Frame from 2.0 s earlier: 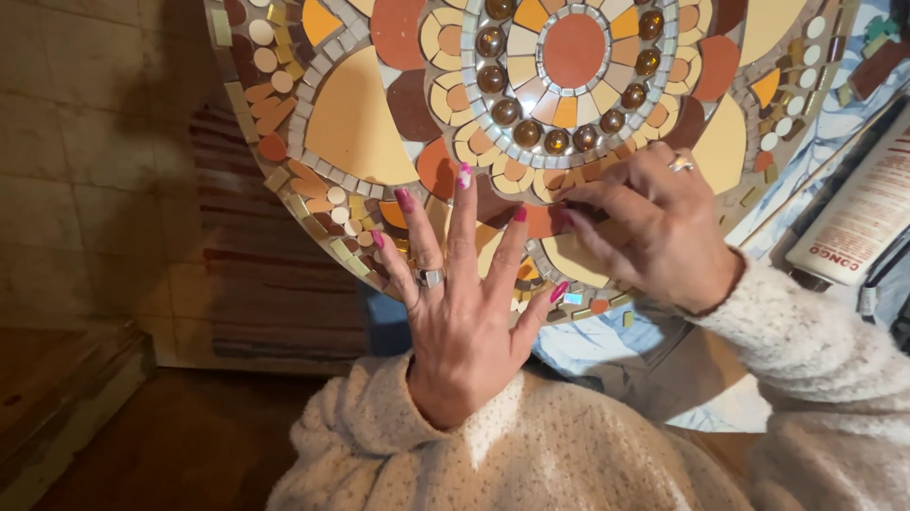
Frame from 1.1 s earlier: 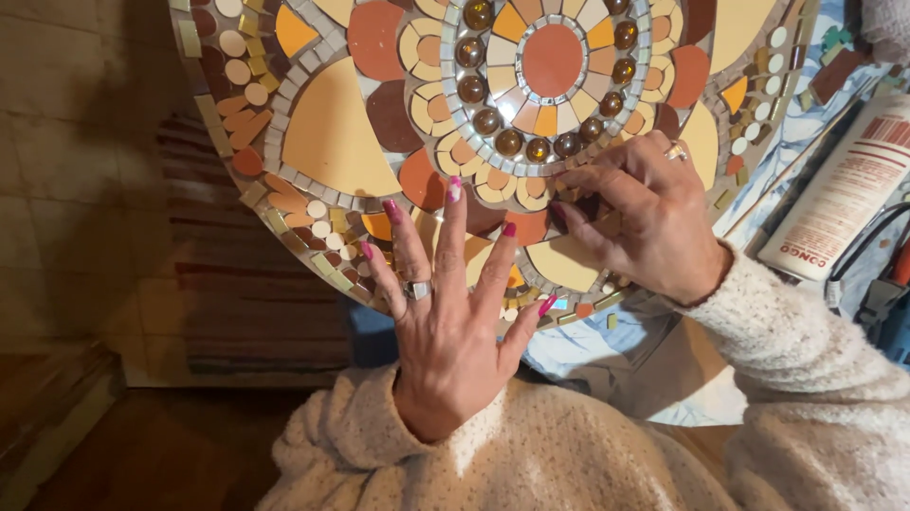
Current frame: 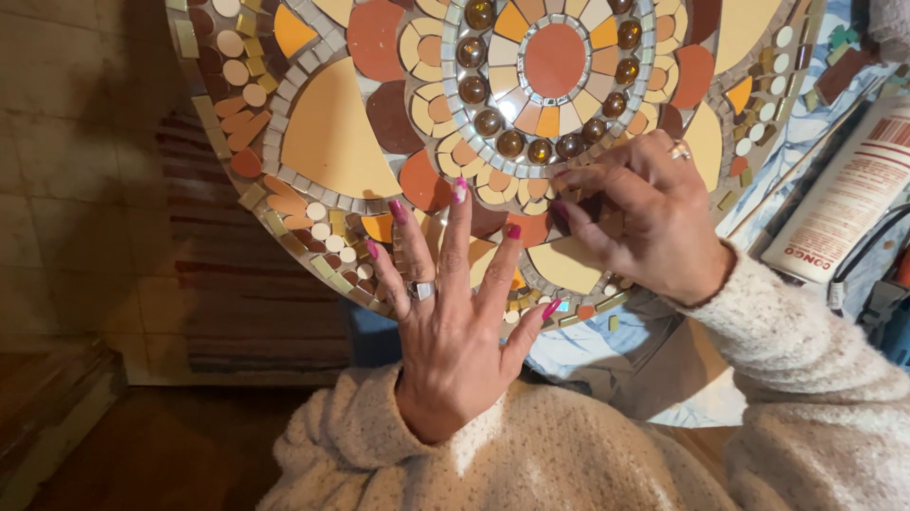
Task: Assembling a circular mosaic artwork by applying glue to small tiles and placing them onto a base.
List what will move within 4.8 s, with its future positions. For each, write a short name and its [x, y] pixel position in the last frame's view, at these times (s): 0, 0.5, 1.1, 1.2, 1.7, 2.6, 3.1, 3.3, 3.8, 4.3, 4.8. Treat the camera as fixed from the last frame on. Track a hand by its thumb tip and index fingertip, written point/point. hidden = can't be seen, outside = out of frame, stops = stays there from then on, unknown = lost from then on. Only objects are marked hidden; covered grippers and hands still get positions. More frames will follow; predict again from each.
small cream petal-shaped tile: [553, 192] [539, 203] [537, 205] [555, 190] [559, 188] [556, 194] [554, 201] [555, 204] [568, 210] [666, 349] [703, 411]
left hand: [546, 306]/[523, 228] [547, 311]/[523, 232] [549, 308]/[540, 248] [549, 308]/[545, 248] [549, 313]/[539, 254] [557, 309]/[540, 227] [561, 308]/[534, 228] [562, 307]/[537, 229] [566, 306]/[544, 226] [676, 382]/[693, 344] [724, 430]/[745, 431]
right hand: [567, 210]/[563, 173] [561, 223]/[549, 198] [558, 219]/[550, 191] [568, 211]/[565, 179] [566, 212]/[567, 177] [557, 215]/[555, 173] [555, 222]/[550, 182] [565, 224]/[567, 195] [576, 227]/[583, 212] [678, 344]/[690, 321] [707, 387]/[718, 368]

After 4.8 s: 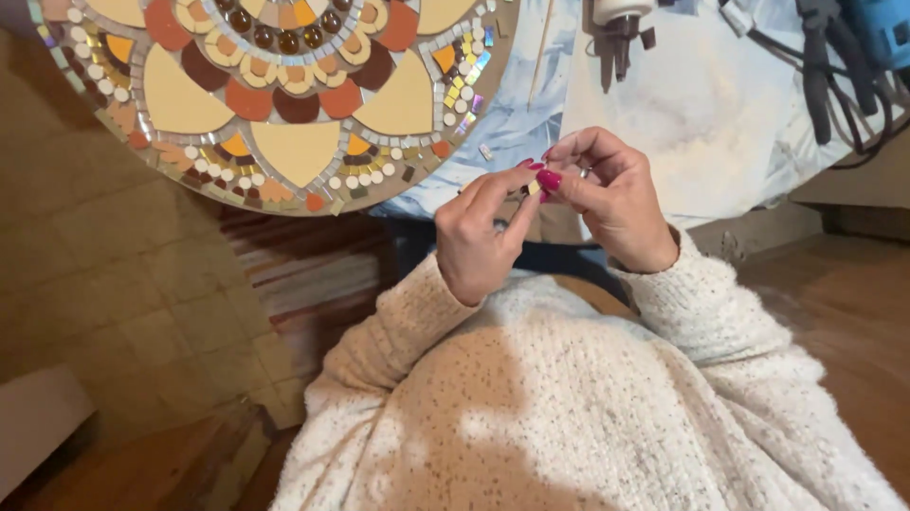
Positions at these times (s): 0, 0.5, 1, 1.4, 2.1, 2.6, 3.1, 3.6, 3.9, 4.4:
small cream petal-shaped tile: [533, 186] [563, 201] hidden hidden hidden hidden hidden [605, 221] hidden hidden
left hand: [537, 185]/[534, 169] [567, 201]/[568, 188] [573, 262]/[583, 204] [569, 261]/[582, 203] [569, 248]/[586, 202] [571, 243]/[587, 206] [589, 247]/[591, 200] [595, 237]/[608, 207] [586, 242]/[596, 196] [575, 256]/[581, 199]
right hand: [542, 169]/[554, 151] [566, 191]/[555, 213] [606, 173]/[614, 170] [596, 160]/[606, 164] [612, 194]/[616, 185] [610, 192]/[616, 185] [625, 216]/[626, 222] [616, 213]/[600, 231] [621, 197]/[624, 199] [617, 187]/[615, 184]

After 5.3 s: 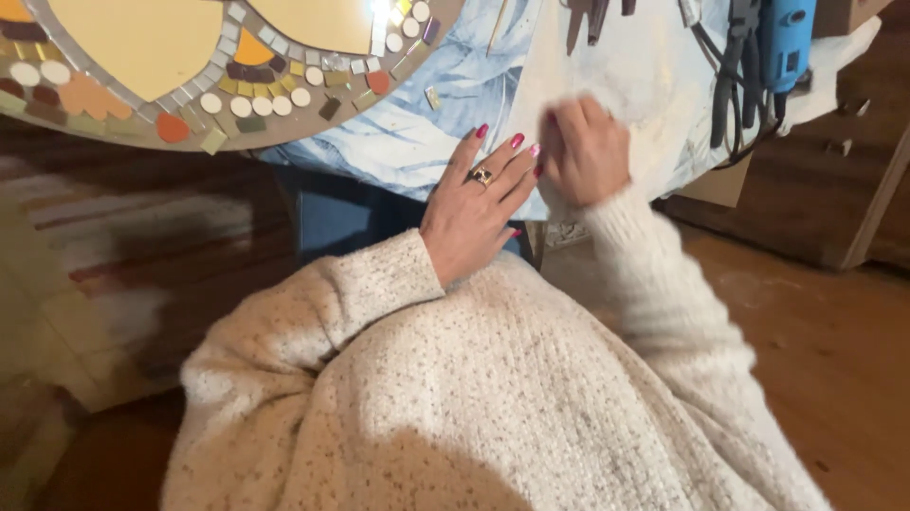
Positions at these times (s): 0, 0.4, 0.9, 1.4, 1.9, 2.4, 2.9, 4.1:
small cream petal-shaped tile: hidden hidden [575, 188] [573, 191] [568, 192] [565, 195] [564, 203] [612, 238]
left hand: [516, 229]/[530, 169] [517, 232]/[529, 174] [522, 231]/[537, 170] [536, 221]/[549, 164] [551, 207]/[571, 183] [546, 207]/[567, 185] [553, 213]/[570, 192] [604, 245]/[631, 221]
right hand: [550, 119]/[555, 121] [539, 81]/[548, 84] [587, 177]/[571, 194] [589, 190]/[566, 208] [586, 200]/[556, 204] [579, 219]/[554, 211] [567, 212]/[547, 225] [631, 236]/[604, 256]

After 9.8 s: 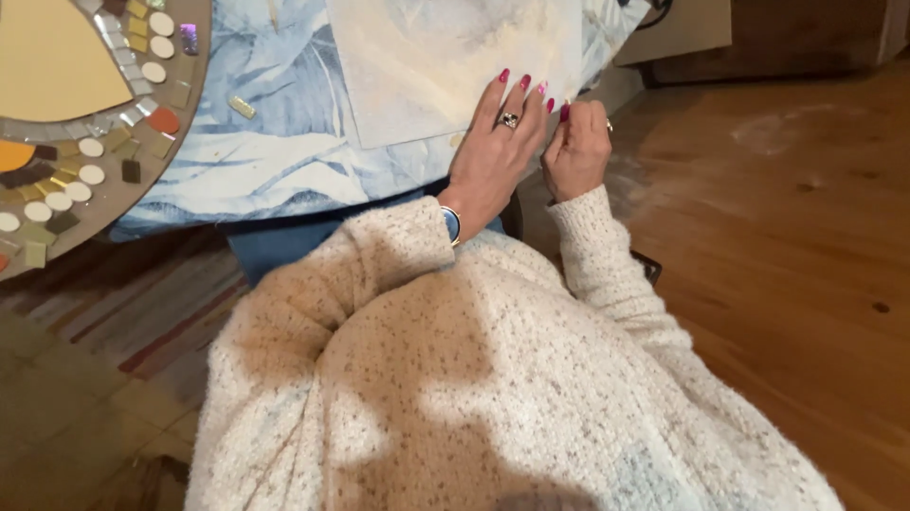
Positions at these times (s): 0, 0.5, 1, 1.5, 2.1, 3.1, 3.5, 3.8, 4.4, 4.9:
small cream petal-shaped tile: [567, 101] [579, 99] [566, 122] [568, 109] [560, 106] [566, 112] [565, 103] [561, 106] hidden hidden
right hand: [570, 126]/[564, 113] [579, 109]/[571, 112] [569, 129]/[557, 144] [571, 132]/[567, 118] [570, 123]/[565, 112] [568, 118]/[561, 136] [568, 120]/[563, 115] [569, 114]/[564, 111] stops

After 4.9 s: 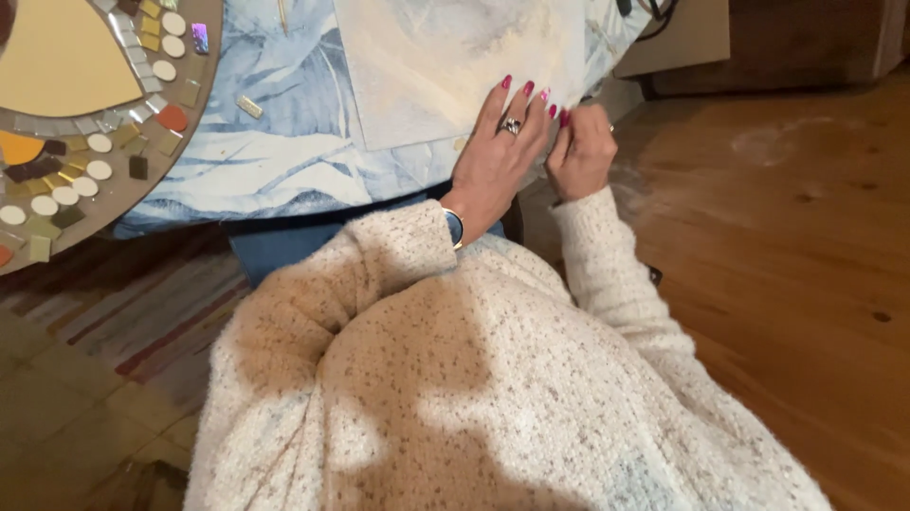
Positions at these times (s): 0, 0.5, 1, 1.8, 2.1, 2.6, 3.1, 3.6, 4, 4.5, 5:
small cream petal-shaped tile: hidden [574, 148] [541, 169] [562, 101] [560, 97] [559, 101] [561, 103] [570, 130] [562, 156] [560, 157] [421, 157]
left hand: [511, 158]/[542, 104] [540, 184]/[558, 116] [525, 193]/[557, 147] [512, 150]/[539, 102] [513, 150]/[540, 98] [514, 155]/[539, 101] [514, 156]/[539, 100] [509, 158]/[540, 96] [513, 157]/[540, 100] [515, 161]/[542, 102] [398, 193]/[428, 127]
right hand: [573, 120]/[567, 109] [575, 155]/[557, 177] [544, 170]/[523, 196] [566, 124]/[562, 114] [565, 121]/[560, 112] [564, 125]/[559, 112] [564, 125]/[559, 114] [572, 134]/[563, 144] [565, 161]/[555, 180] [561, 162]/[551, 177] [426, 175]/[431, 188]

